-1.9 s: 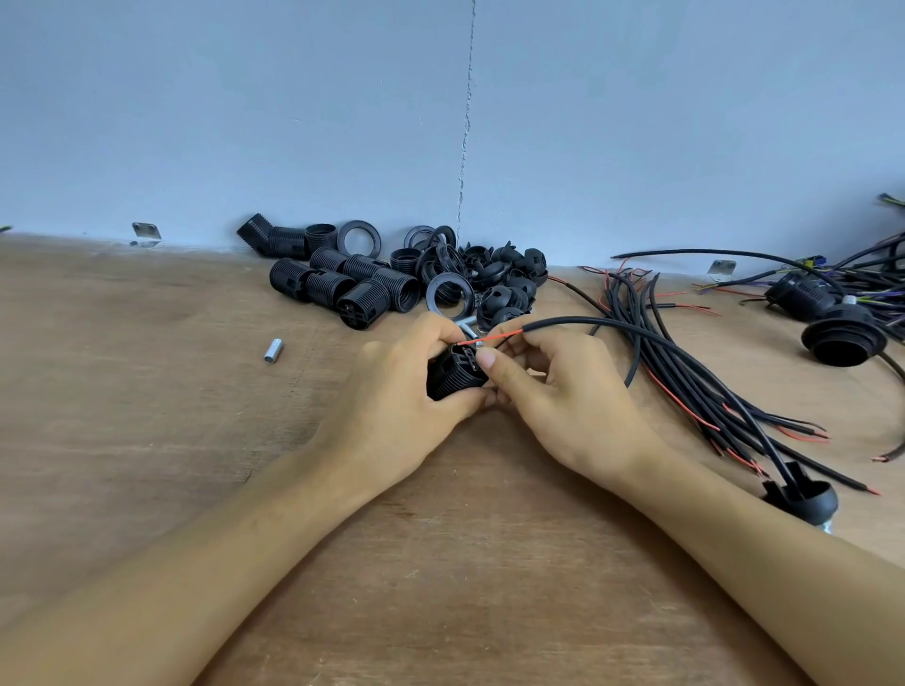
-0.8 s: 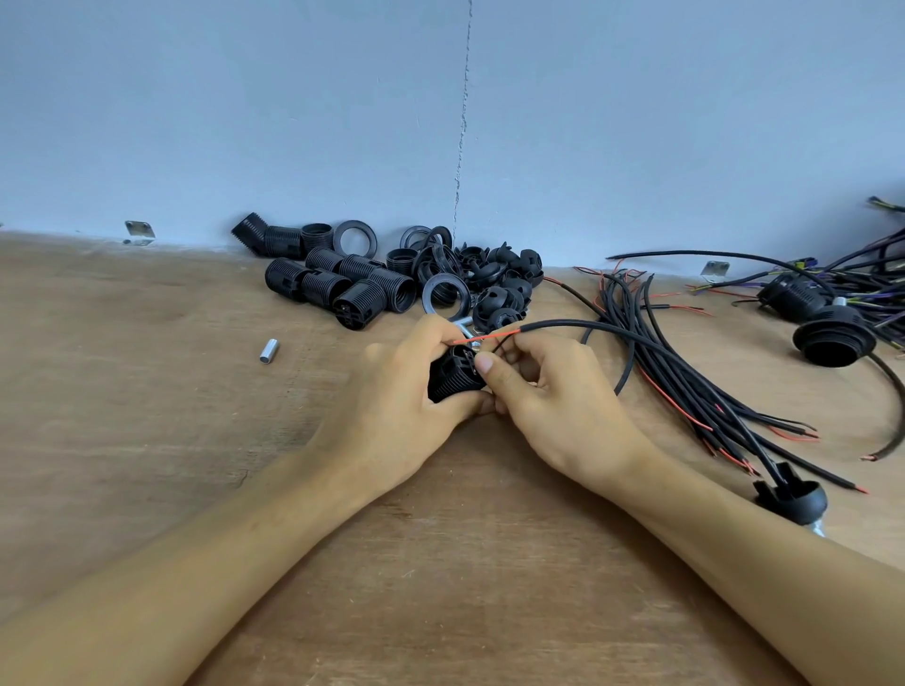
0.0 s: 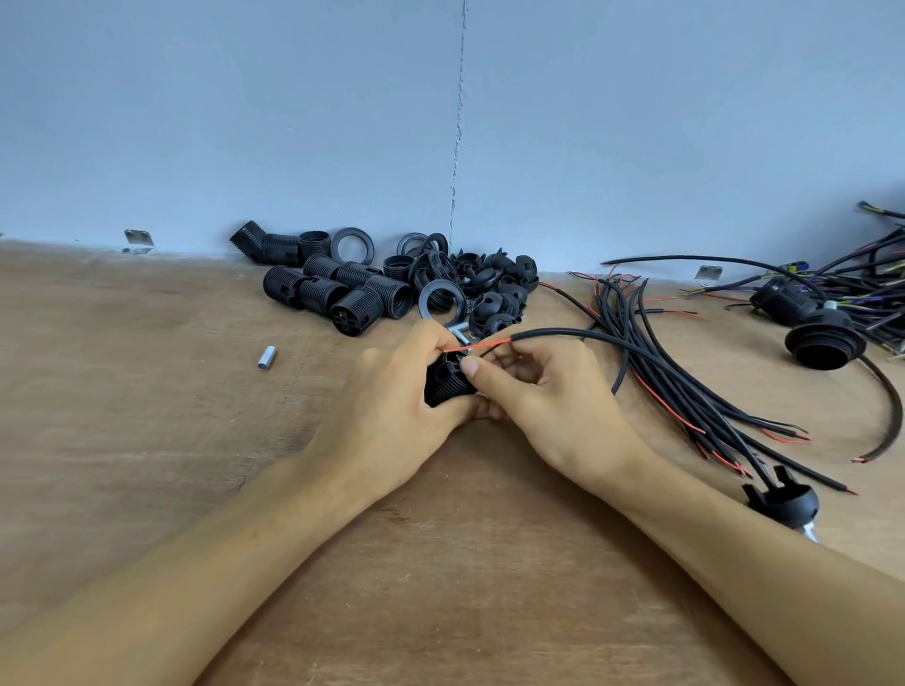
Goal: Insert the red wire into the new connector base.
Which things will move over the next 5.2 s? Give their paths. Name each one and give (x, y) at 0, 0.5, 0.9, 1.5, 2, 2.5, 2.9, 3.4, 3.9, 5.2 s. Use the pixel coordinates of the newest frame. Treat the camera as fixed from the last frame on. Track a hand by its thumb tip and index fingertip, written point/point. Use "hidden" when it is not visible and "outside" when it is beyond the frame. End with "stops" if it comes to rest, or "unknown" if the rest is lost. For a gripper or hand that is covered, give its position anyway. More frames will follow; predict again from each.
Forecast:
right hand: (471, 363)/(472, 377) (472, 365)/(473, 368) (489, 346)/(478, 374) (480, 362)/(477, 372) (480, 361)/(491, 386) (484, 364)/(487, 382) (473, 364)/(475, 378) (492, 331)/(491, 387) (481, 344)/(481, 377) (485, 356)/(482, 372)

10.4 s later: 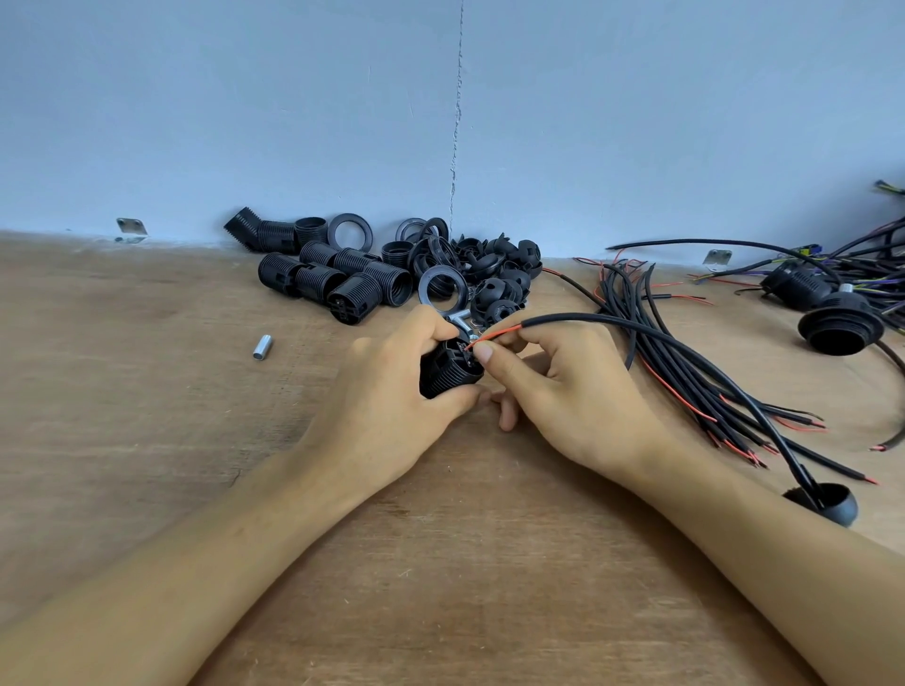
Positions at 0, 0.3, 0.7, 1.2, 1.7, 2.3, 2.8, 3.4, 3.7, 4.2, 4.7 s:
black threaded cylindrical connector base: (448, 369) (446, 369) (448, 369) (448, 361) (450, 385) (466, 386) (466, 385) (474, 387) (471, 392) stops
black cable with red wire ends: (656, 334) (653, 341) (654, 334) (656, 323) (661, 314) (635, 317) (638, 310) (633, 311) (636, 314) (637, 316) (628, 318)
black domed housing cap with metal stem: (826, 504) (828, 504) (824, 503) (826, 499) (849, 494) (819, 501) (826, 499) (826, 501) (825, 501) (832, 499) (818, 499)
left hand: (489, 390)/(463, 344) (490, 387)/(464, 342) (492, 389)/(465, 346) (461, 366)/(471, 327) (465, 332)/(474, 347) (461, 331)/(476, 341) (474, 382)/(486, 335) (492, 388)/(486, 344) (473, 350)/(481, 336) (469, 348)/(478, 343) (472, 349)/(478, 349)
right hand: (484, 345)/(486, 366) (479, 352)/(483, 367) (481, 352)/(484, 362) (480, 346)/(480, 347) (476, 350)/(479, 359) (472, 325)/(470, 338) (478, 333)/(482, 341) (477, 335)/(475, 344) (478, 333)/(476, 346) (479, 344)/(479, 351) (475, 351)/(483, 359)

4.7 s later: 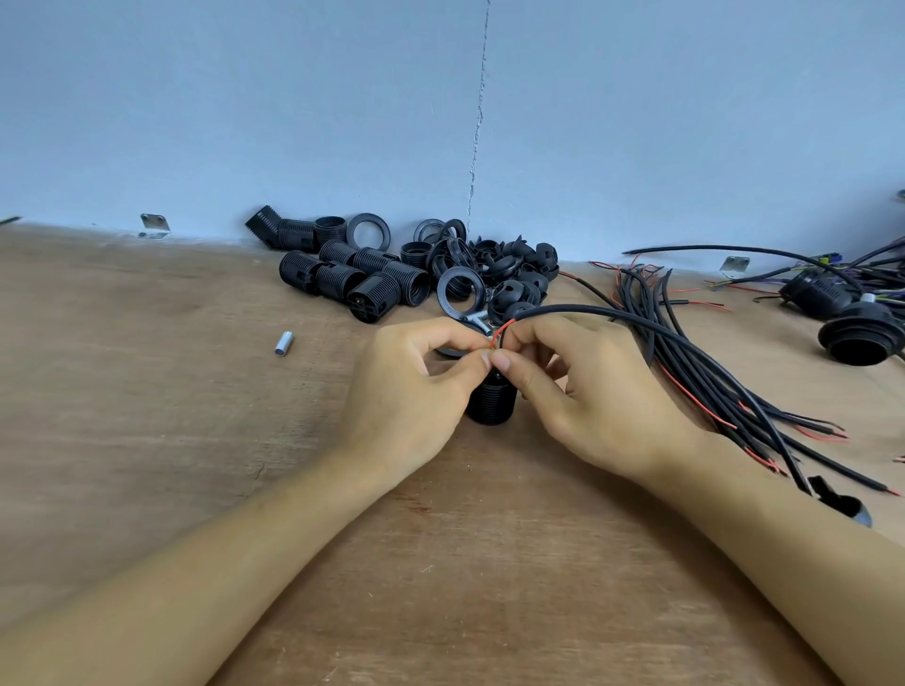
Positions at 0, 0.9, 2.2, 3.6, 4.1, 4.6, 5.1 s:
left hand: (493, 350)/(499, 350) (489, 354)/(499, 341) (483, 379)/(479, 344) (491, 411)/(497, 355) (490, 408)/(483, 358) (494, 386)/(510, 322) (498, 333)/(507, 325)

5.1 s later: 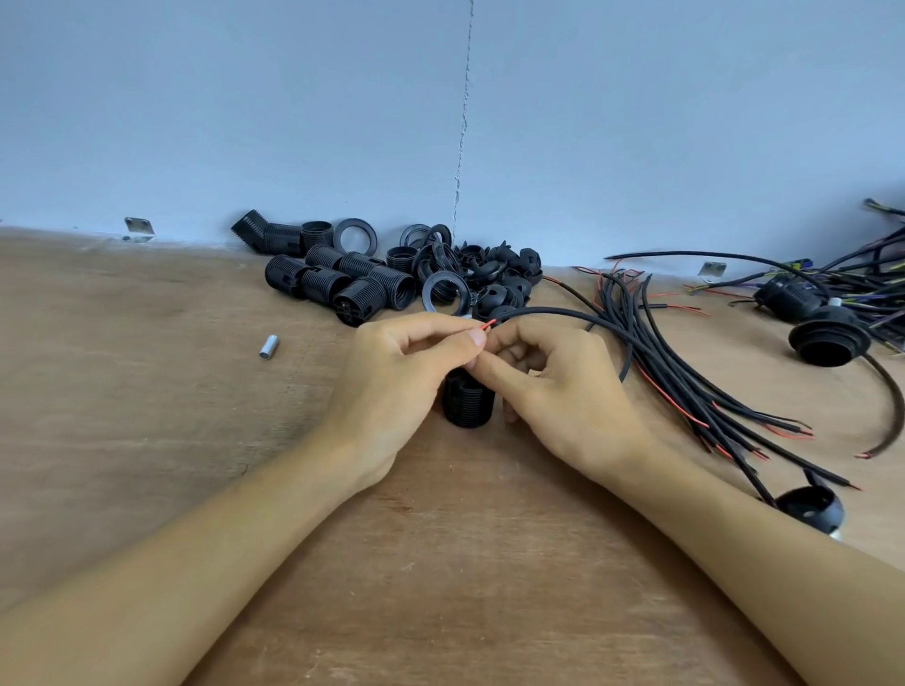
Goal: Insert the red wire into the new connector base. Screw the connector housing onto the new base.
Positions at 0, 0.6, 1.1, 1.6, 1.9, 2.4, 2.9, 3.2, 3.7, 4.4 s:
black threaded cylindrical connector base: (468, 397) (447, 394) (446, 393) (451, 392) (459, 392) (453, 390) (440, 383) stops
black cable with red wire ends: (626, 335) (618, 325) (594, 333) (615, 342) (630, 333) (601, 288) (536, 226) (540, 228) (552, 247) (559, 251)
black domed housing cap with metal stem: (812, 508) (829, 483) hidden hidden hidden (744, 402) (671, 263) (686, 235) (683, 266) (687, 282)
left hand: (478, 336)/(488, 328) (461, 338)/(473, 336) (456, 341)/(469, 337) (462, 342)/(480, 338) (469, 341)/(486, 343) (463, 337)/(478, 331) (438, 327)/(453, 323) (444, 337)/(453, 330) (445, 341)/(458, 335) (447, 341)/(461, 334)
right hand: (468, 353)/(479, 362) (478, 357)/(473, 357) (546, 407)/(554, 387) (708, 487)/(746, 452) (695, 459)/(746, 422) (711, 408)/(723, 353) (649, 278)/(659, 249) (668, 220)/(654, 240) (693, 247)/(657, 260) (699, 266)/(667, 266)

